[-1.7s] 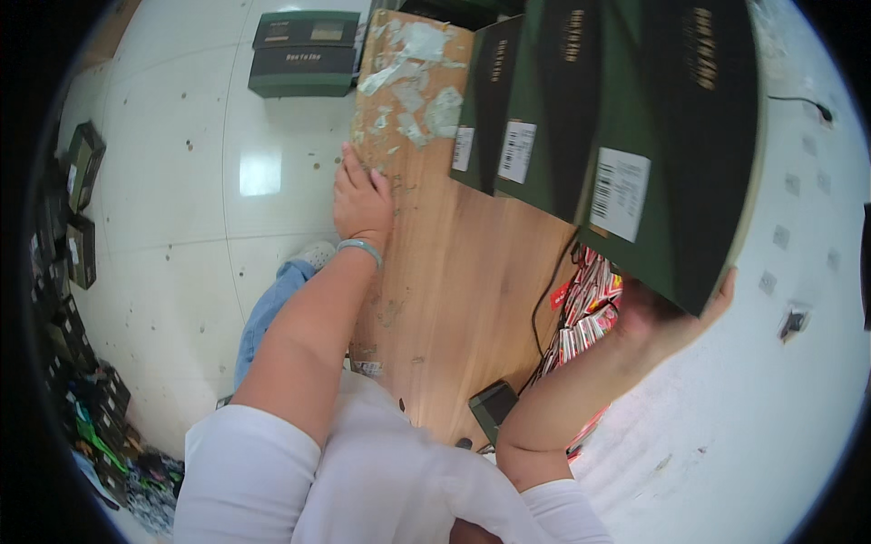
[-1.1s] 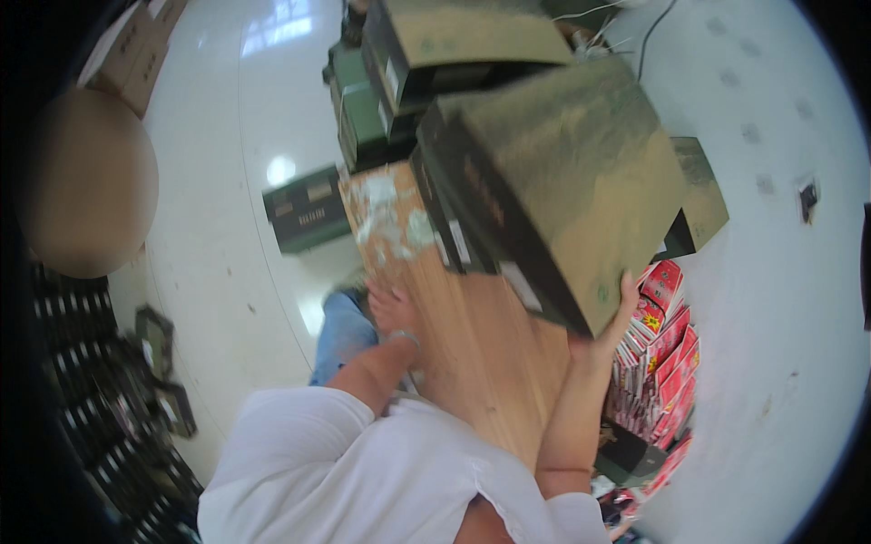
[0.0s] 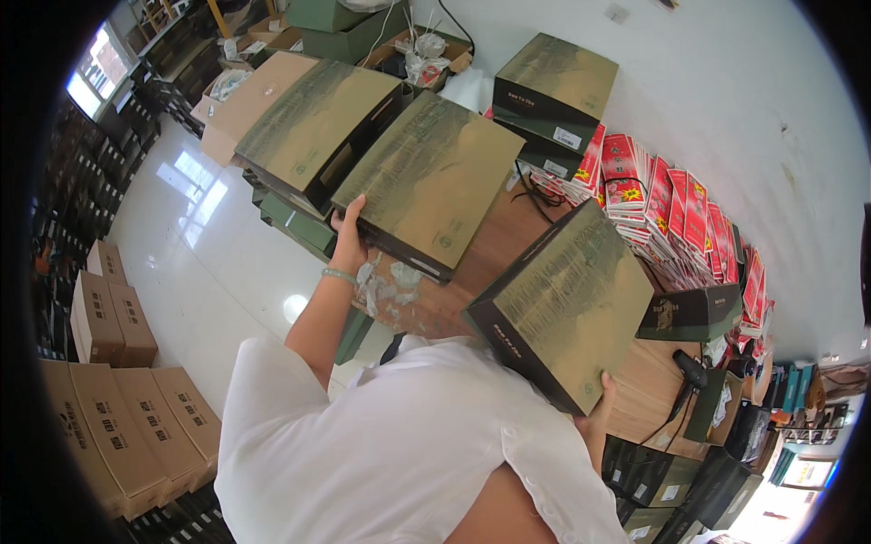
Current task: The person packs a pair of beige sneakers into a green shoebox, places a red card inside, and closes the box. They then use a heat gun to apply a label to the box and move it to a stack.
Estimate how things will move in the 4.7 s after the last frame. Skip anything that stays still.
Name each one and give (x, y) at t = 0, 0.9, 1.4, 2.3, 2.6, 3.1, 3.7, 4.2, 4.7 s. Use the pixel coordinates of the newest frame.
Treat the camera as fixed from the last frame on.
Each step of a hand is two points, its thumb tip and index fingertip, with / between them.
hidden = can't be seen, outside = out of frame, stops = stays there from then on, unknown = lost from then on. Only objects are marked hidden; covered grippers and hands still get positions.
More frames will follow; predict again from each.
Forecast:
green and black shoebox: (562, 306) (568, 279) (520, 232) (478, 199) (451, 199) stops
green and black shoebox: (429, 184) (417, 198) (326, 211) (394, 175) (430, 164) (442, 158) (447, 151) (438, 149) (454, 150)
left hand: (360, 195)/(344, 206) (347, 225)/(318, 228) (168, 268)/(204, 245) (306, 197)/(329, 193) (353, 180)/(330, 197) (308, 189)/(310, 196) (312, 188)/(322, 179) (298, 195)/(317, 179) (335, 300)/(332, 293)
right hand: (605, 375)/(592, 358) (608, 329)/(589, 314) (549, 290)/(555, 270) (463, 226)/(470, 219) (498, 230)/(488, 223) (539, 126)/(514, 126) (532, 132)/(511, 130) (523, 130)/(507, 130) (650, 255)/(669, 257)

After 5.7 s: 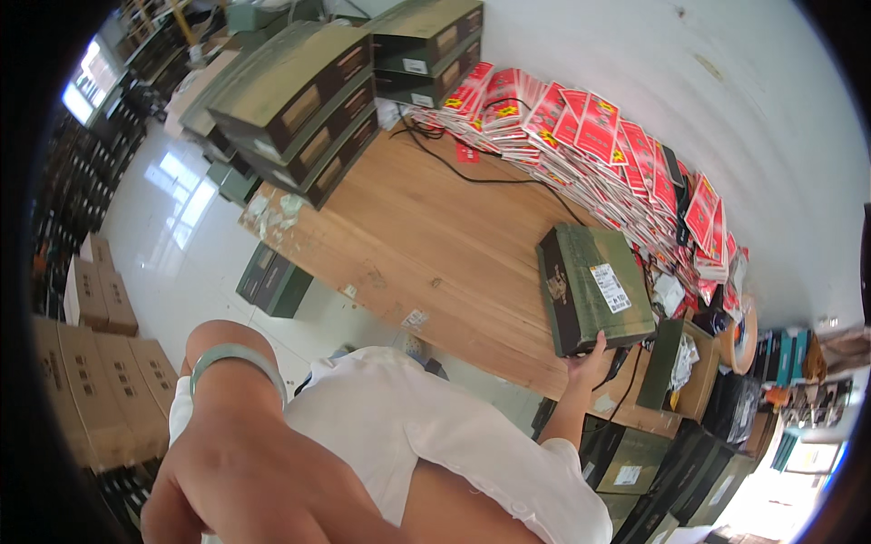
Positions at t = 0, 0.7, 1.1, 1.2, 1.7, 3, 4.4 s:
taped green shoebox with gold emblem and label: (595, 288) (382, 290) (216, 427) (216, 455) (186, 532) hidden hidden
right hand: (600, 332)/(600, 331) (423, 343)/(419, 331) (210, 418)/(224, 419) (203, 444)/(220, 445) (182, 531)/(187, 504) (393, 442)/(402, 436) (302, 225)/(306, 212)

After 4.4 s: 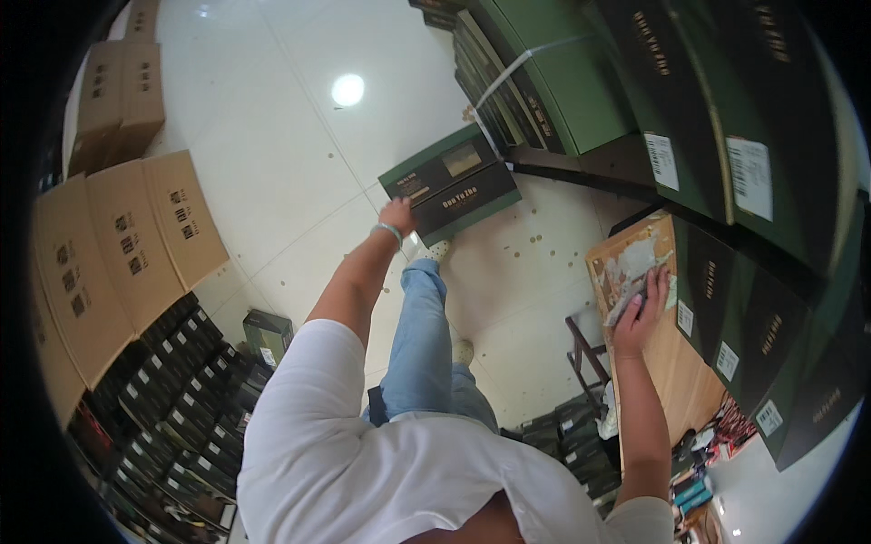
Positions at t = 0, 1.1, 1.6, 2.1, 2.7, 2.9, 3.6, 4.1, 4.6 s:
empty green shoebox with hinged lid: (435, 163) (390, 164) (447, 371) (626, 389) (666, 383) (676, 377) (688, 348) (684, 363) (690, 380)
left hand: (415, 219)/(409, 206) (401, 213)/(373, 172) (402, 456)/(350, 424) (651, 414)/(668, 394) (688, 391)/(714, 372) (680, 371)/(681, 340) (712, 353)/(711, 317) (701, 367)/(708, 333) (692, 362)/(701, 333)
right hand: (637, 296)/(650, 271) (639, 300)/(650, 274) (623, 355)/(632, 324) (622, 440)/(625, 424) (666, 420)/(669, 420) (668, 411)/(676, 414) (676, 412)/(671, 401) (670, 381)/(658, 361) (672, 389)/(661, 373)

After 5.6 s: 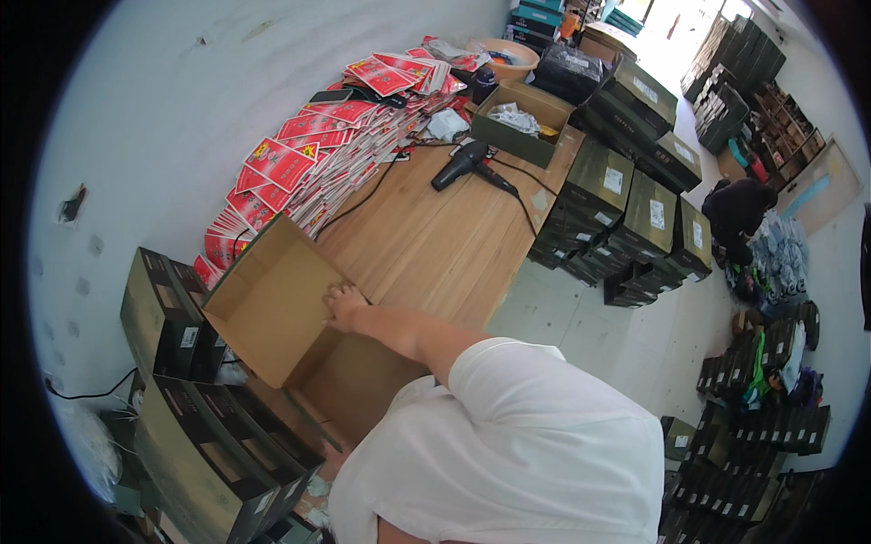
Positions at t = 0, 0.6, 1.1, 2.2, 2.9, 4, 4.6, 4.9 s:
empty green shoebox with hinged lid: (310, 340) (329, 379) (336, 366) stops
worn green shoebox with shipping label: (693, 238) (693, 238) (693, 238) (693, 238) (701, 243) (667, 240) (509, 267) (464, 242)
left hand: (342, 436)/(324, 424) (352, 467)/(334, 462) (321, 446)/(303, 448) (623, 264)/(621, 260) (641, 290)/(632, 283) (572, 317)/(557, 308) (462, 369)/(460, 356) (423, 342)/(426, 337)
right hand: (327, 323)/(329, 295) (336, 366)/(337, 343) (538, 310)/(539, 298) (691, 277)/(675, 291) (690, 272)/(682, 277) (698, 257)/(677, 257) (519, 242)/(507, 252) (477, 217)/(469, 229)

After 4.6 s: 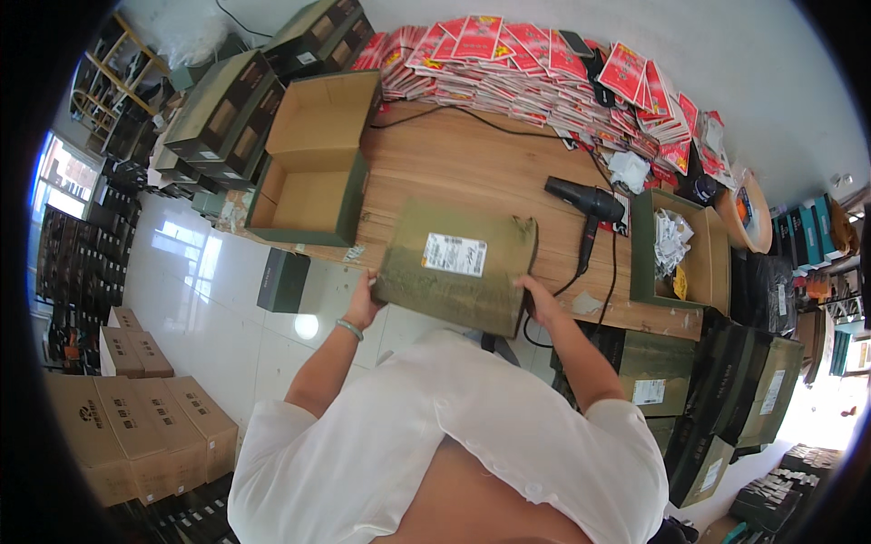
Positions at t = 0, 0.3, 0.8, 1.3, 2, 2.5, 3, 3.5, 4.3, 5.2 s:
worn green shoebox with shipping label: (456, 265) (469, 211) (464, 169) (467, 161) (468, 171) (460, 169) (366, 125) stops
patterned white tissue paper: hidden hidden hidden hidden hidden (497, 206) (580, 148) (538, 168) (417, 165) (320, 149)
left hand: (365, 270)/(383, 269) (380, 228)/(394, 234) (375, 170)/(398, 181) (413, 239)/(416, 234) (418, 253)/(418, 250) (414, 236)/(417, 208) (434, 224)/(433, 191) (464, 193)/(483, 180) (365, 188)/(376, 183) (281, 171)/(290, 181)
right hand: (514, 283)/(507, 278) (525, 228)/(519, 231) (592, 191)/(571, 196) (498, 246)/(501, 235) (515, 237)/(519, 236) (518, 199)/(517, 202) (685, 78)/(671, 59) (655, 67)/(646, 59) (470, 44)/(478, 44) (355, 82)/(367, 83)

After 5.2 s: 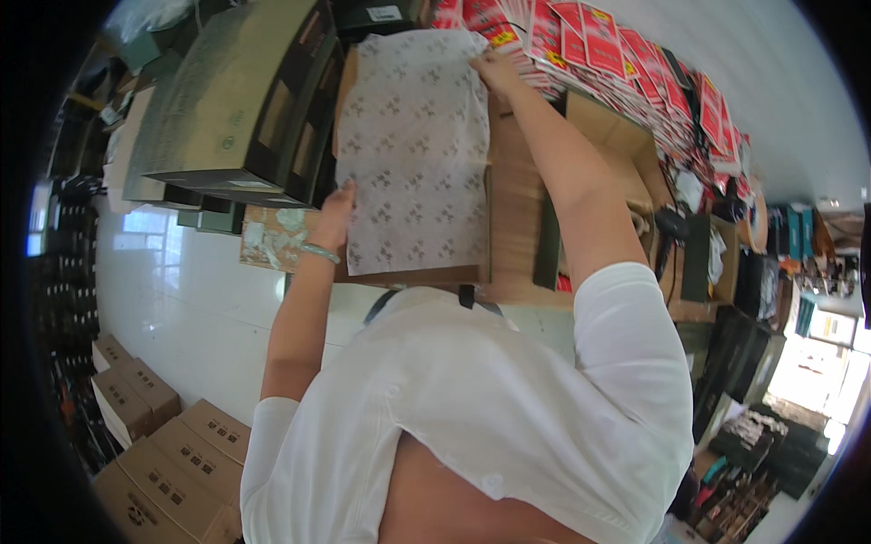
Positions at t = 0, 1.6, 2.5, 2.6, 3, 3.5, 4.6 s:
patterned white tissue paper: (415, 152) (409, 168) (411, 175) (413, 172) (399, 177) (375, 165) (375, 165)
beige sneaker: (599, 262) (599, 262) (599, 262) (599, 262) (599, 262) (604, 263) (609, 217)
left hand: (353, 182)/(356, 190) (340, 256)/(338, 256) (377, 251)/(383, 210) (381, 226)/(376, 195) (367, 208)/(357, 188) (493, 254)/(490, 226) (567, 229)/(557, 185)
right hand: (464, 65)/(472, 65) (421, 271)/(421, 267) (429, 238)/(436, 205) (435, 220)/(447, 191) (465, 218)/(470, 204) (568, 259)/(577, 246) (623, 289)/(625, 272)

